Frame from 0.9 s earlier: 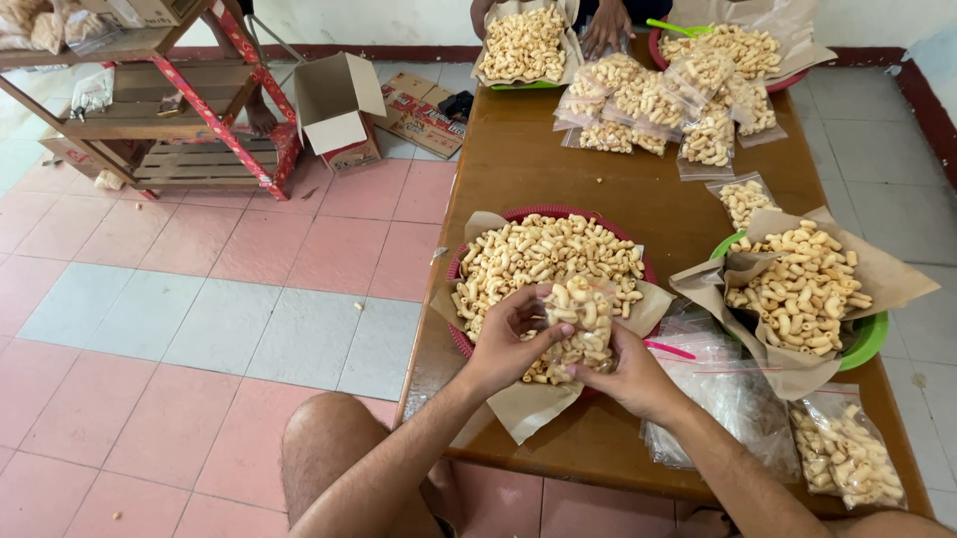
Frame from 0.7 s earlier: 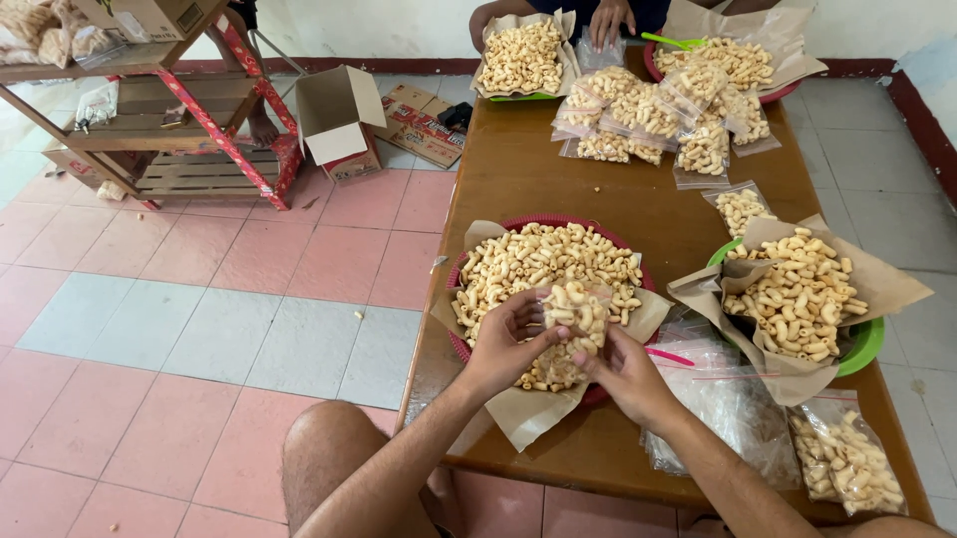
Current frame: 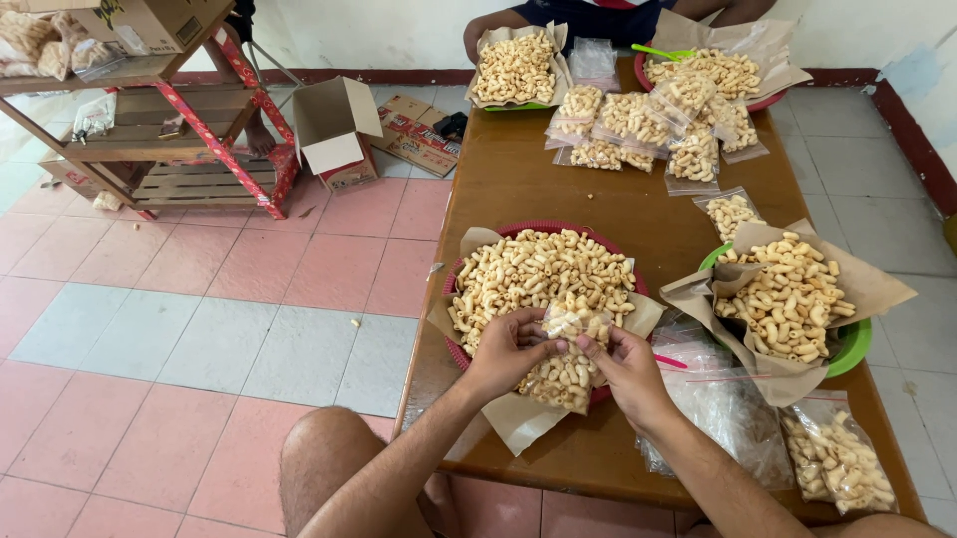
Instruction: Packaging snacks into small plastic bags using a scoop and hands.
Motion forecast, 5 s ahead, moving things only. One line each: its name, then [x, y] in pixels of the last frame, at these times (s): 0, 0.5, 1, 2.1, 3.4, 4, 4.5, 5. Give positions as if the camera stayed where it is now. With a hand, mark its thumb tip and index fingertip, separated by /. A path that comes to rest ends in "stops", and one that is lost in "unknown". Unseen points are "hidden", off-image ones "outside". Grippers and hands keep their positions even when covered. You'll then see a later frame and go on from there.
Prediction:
clear zip bag of puffed snacks: [567, 359] [564, 360] [557, 359] [568, 367] [588, 380] [578, 368] [575, 376] [573, 375]
left hand: [566, 348]/[557, 315] [558, 334]/[536, 297] [546, 326]/[532, 294] [551, 330]/[539, 300] [560, 342]/[560, 335] [556, 335]/[559, 339] [569, 349]/[572, 353] [567, 350]/[570, 352]
right hand: [575, 337]/[574, 335] [588, 322]/[572, 336] [580, 338]/[572, 329] [599, 332]/[583, 333] [593, 338]/[582, 335] [586, 343]/[582, 330] [577, 354]/[576, 346] [574, 354]/[578, 350]

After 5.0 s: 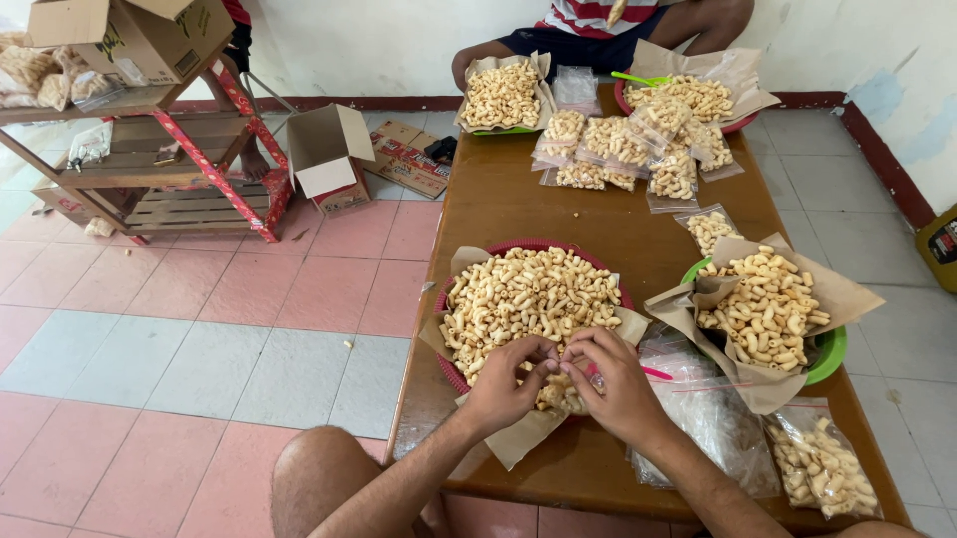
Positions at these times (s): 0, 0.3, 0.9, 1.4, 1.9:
right hand: [561, 366]/[565, 363] [573, 364]/[574, 359] [571, 366]/[569, 359] [572, 365]/[568, 351] [595, 355]/[595, 352]

